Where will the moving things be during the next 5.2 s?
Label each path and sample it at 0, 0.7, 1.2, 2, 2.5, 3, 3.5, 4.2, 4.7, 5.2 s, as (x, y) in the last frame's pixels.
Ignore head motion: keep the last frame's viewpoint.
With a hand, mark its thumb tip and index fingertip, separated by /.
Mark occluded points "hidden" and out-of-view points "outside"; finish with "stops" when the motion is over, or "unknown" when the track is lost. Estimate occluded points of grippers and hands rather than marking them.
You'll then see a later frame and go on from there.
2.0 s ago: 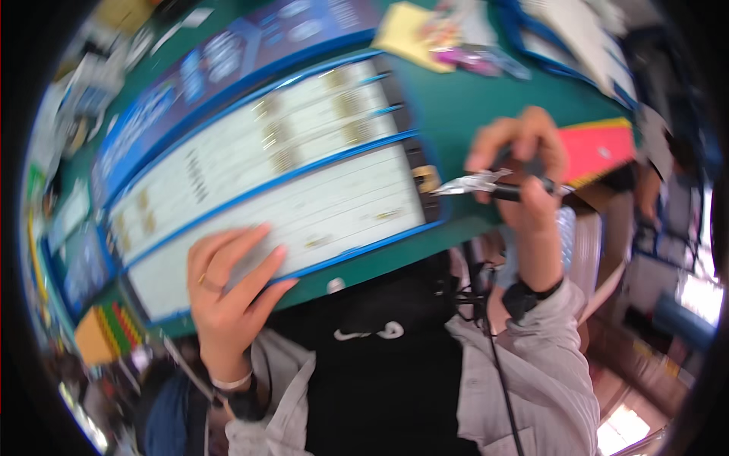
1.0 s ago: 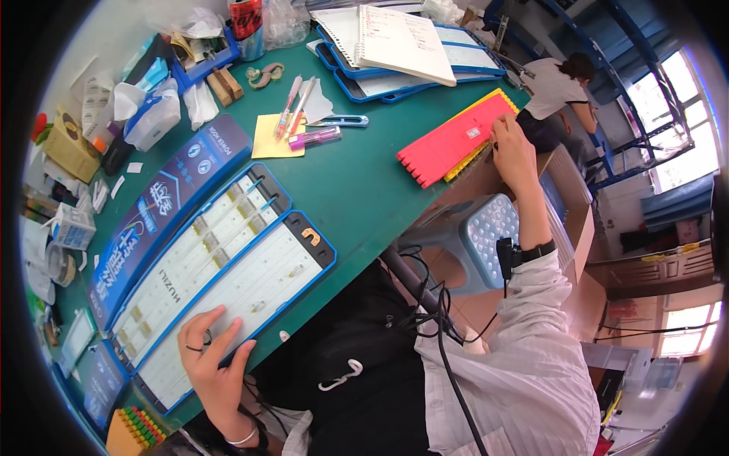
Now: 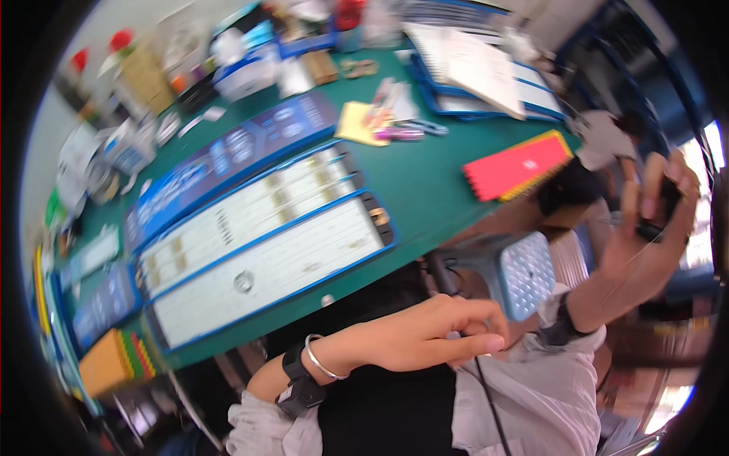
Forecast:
black-handled needle-nose pliers: (652, 217) (331, 285) (309, 299) (304, 296) (309, 292) (350, 252) (387, 191) (355, 229) (356, 227) (359, 241)
fishing line with two yellow-wrapped hooks: (672, 199) (294, 299) (283, 313) (278, 311) (284, 309) (308, 246) (309, 249) (309, 249) (310, 250) (319, 262)
left hand: (501, 341)/(494, 347) (151, 340)/(157, 336) (163, 339)/(159, 340) (162, 335)/(146, 336) (166, 333)/(150, 335) (262, 280)/(242, 260) (300, 258)/(288, 235) (301, 266)/(281, 244) (302, 264)/(280, 246) (307, 312)/(302, 286)
right hand: (686, 187)/(674, 178) (300, 279)/(303, 285) (286, 304)/(286, 306) (281, 299)/(286, 303) (286, 298)/(289, 299) (330, 245)/(321, 234) (369, 219)/(392, 162) (358, 265)/(372, 212) (356, 264)/(375, 215) (364, 247)/(378, 230)

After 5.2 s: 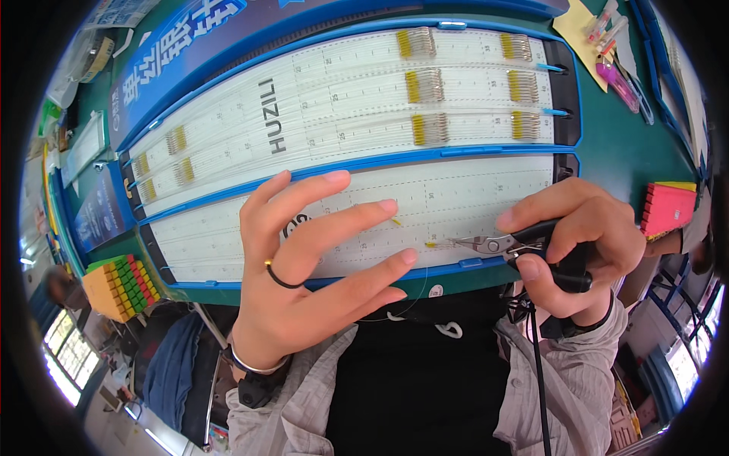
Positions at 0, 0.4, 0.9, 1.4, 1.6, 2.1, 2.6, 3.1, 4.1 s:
black-handled needle-nose pliers: (519, 245) (520, 247) (519, 249) (518, 249) (521, 252) (518, 252) (519, 255) (570, 244) (586, 252)
fishing line with two yellow-wrapped hooks: (435, 243) (442, 245) (443, 244) (437, 244) (437, 244) (436, 244) (436, 244) (430, 306) (520, 256)
left hand: (384, 300)/(388, 263) (400, 298)/(413, 257) (392, 292)/(410, 256) (385, 295)/(394, 262) (387, 294)/(394, 257) (387, 292)/(397, 259) (387, 292)/(394, 257) (414, 330)/(392, 315) (482, 255)/(492, 253)
right hand: (522, 262)/(559, 254) (521, 259)/(557, 258) (517, 260)/(556, 261) (515, 264)/(556, 262) (518, 268)/(558, 261) (512, 277)/(556, 266) (504, 285)/(553, 268) (585, 264)/(604, 229) (578, 272)/(614, 245)

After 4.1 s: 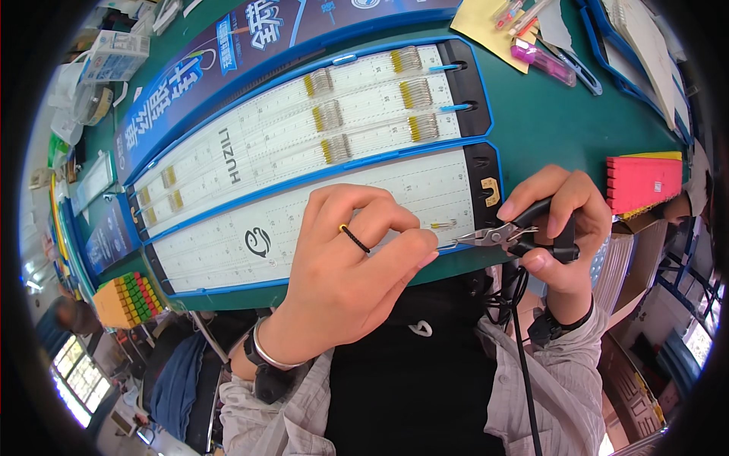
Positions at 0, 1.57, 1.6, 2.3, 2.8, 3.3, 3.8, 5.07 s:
black-handled needle-nose pliers: (522, 236) (513, 218) (512, 218) (513, 222) (514, 226) (516, 223) stops
fishing line with two yellow-wrapped hooks: (445, 247) (446, 231) stops
left hand: (414, 251)/(417, 247) (384, 279)/(402, 245) (384, 280)/(400, 246) (389, 281)/(398, 250) (387, 280)/(395, 250) (387, 282)/(395, 250) (388, 282)/(397, 249) (400, 273)/(414, 235)
right hand: (514, 257)/(555, 225) (514, 229)/(551, 221) (515, 230)/(552, 221) (519, 231)/(554, 225) (517, 246)/(551, 231) (519, 244)/(554, 225) (518, 238)/(555, 221) (521, 219)/(551, 221)

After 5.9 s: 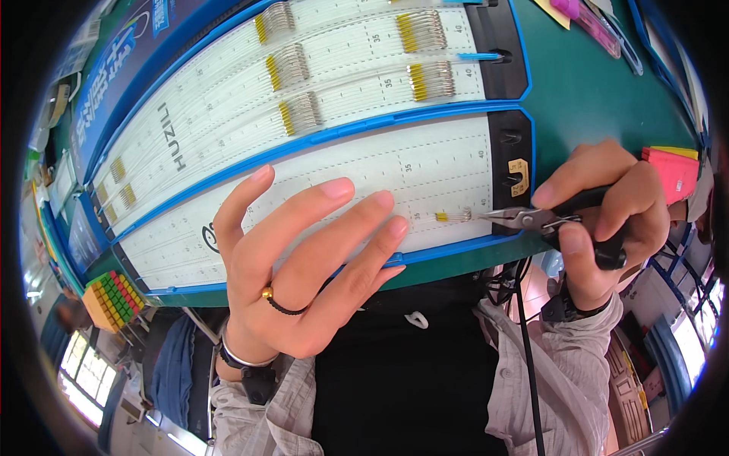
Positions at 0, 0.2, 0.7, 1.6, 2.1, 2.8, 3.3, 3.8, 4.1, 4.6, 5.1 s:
black-handled needle-nose pliers: (549, 221) (541, 221) (542, 225) (534, 222) (540, 216) (544, 214) (541, 216) (540, 219) (539, 217) (656, 278) (674, 198)
right hand: (554, 241)/(597, 228) (541, 250)/(590, 232) (545, 250)/(593, 233) (541, 228)/(584, 236) (547, 232)/(593, 229) (554, 225)/(597, 220) (547, 227)/(591, 223) (544, 240)/(591, 227) (543, 238)/(591, 227) (654, 266)/(669, 272) (676, 190)/(683, 192)

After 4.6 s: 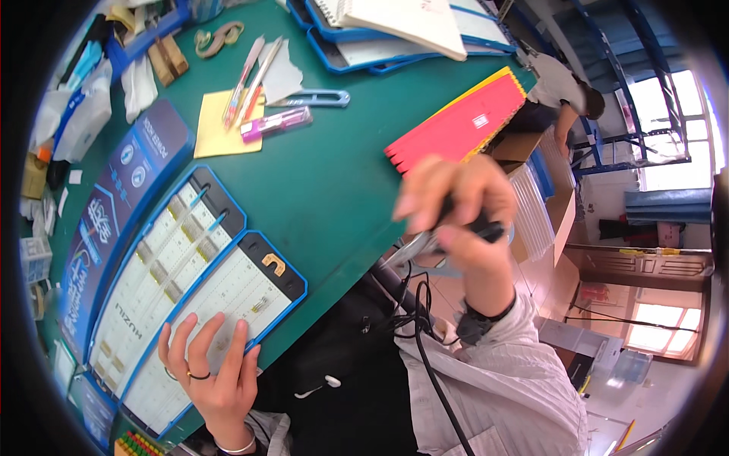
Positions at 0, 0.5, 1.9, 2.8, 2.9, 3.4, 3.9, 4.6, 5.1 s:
black-handled needle-nose pliers: (453, 228) (508, 128) (649, 284) (231, 398) (224, 400) (203, 393) (203, 391) (249, 344) (271, 281)
fishing line with two yellow-wrapped hooks: hidden hidden (686, 275) (231, 399) (227, 403) (212, 400) (213, 398) (200, 336) (205, 327)
left hand: (251, 348)/(240, 330) (246, 342)/(238, 323) (443, 384)/(449, 329) (153, 431)/(149, 429) (153, 429)/(149, 429) (155, 423)/(152, 426) (156, 423)/(152, 426) (177, 363)/(152, 351) (199, 336)/(175, 315)
right hand: (441, 224)/(466, 211) (506, 120)/(513, 114) (700, 267)/(702, 251) (215, 396)/(217, 399) (213, 402)/(214, 404) (197, 394)/(202, 395) (198, 394)/(201, 395) (221, 320)/(205, 325) (242, 265)/(230, 265)

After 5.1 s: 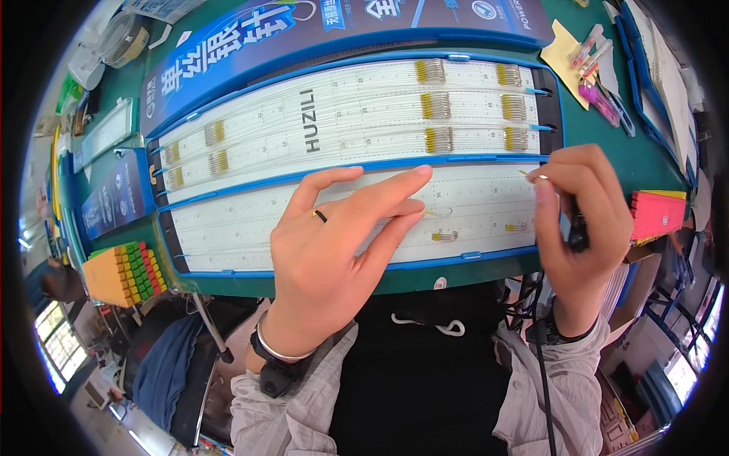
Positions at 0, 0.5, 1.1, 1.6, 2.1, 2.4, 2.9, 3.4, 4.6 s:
black-handled needle-nose pliers: (575, 230) (591, 259) (518, 222) (512, 232) (513, 238) stops
fishing line with two yellow-wrapped hooks: (437, 213) (438, 218) (445, 216) (440, 233) stops
left hand: (402, 213)/(414, 174) (410, 223)/(402, 171) (415, 223)/(389, 182) (390, 263)/(400, 241) (397, 266)/(421, 247) (397, 263)/(422, 247) (391, 269)/(415, 248) (392, 267)/(421, 245) (389, 263)/(418, 244)
right hand: (536, 189)/(541, 183) (571, 273)/(629, 221) (499, 274)/(556, 219) (518, 241)/(553, 237) (521, 246)/(554, 242) (519, 247)/(552, 243) (510, 257)/(548, 245) (516, 254)/(550, 249) (515, 246)/(550, 243)

